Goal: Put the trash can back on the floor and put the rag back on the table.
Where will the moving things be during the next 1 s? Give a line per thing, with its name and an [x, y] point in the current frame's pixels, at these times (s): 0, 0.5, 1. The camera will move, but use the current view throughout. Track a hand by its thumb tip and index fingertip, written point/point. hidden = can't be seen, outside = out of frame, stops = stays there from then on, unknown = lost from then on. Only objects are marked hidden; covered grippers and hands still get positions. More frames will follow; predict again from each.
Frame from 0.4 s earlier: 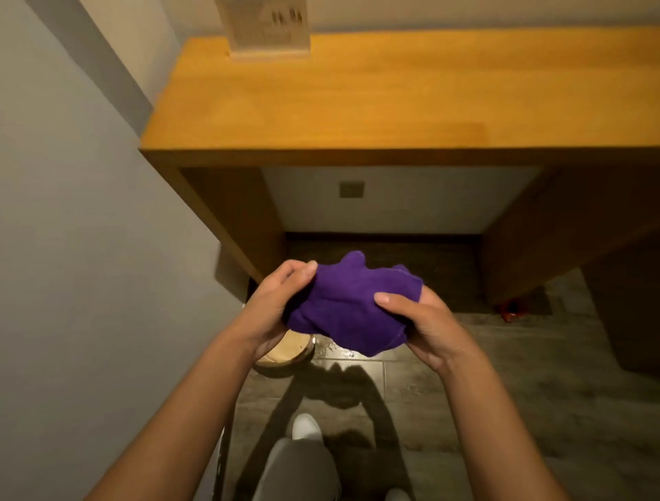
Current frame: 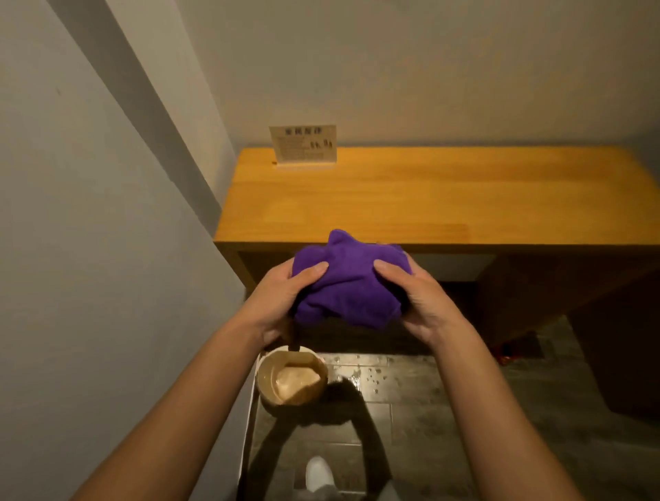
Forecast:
purple rag: [351, 281] [313, 197] [309, 202]
left hand: [326, 268]/[332, 260] [287, 177]/[289, 183] [285, 181]/[264, 175]
right hand: [370, 268]/[370, 251] [329, 182]/[333, 176] [325, 180]/[340, 176]

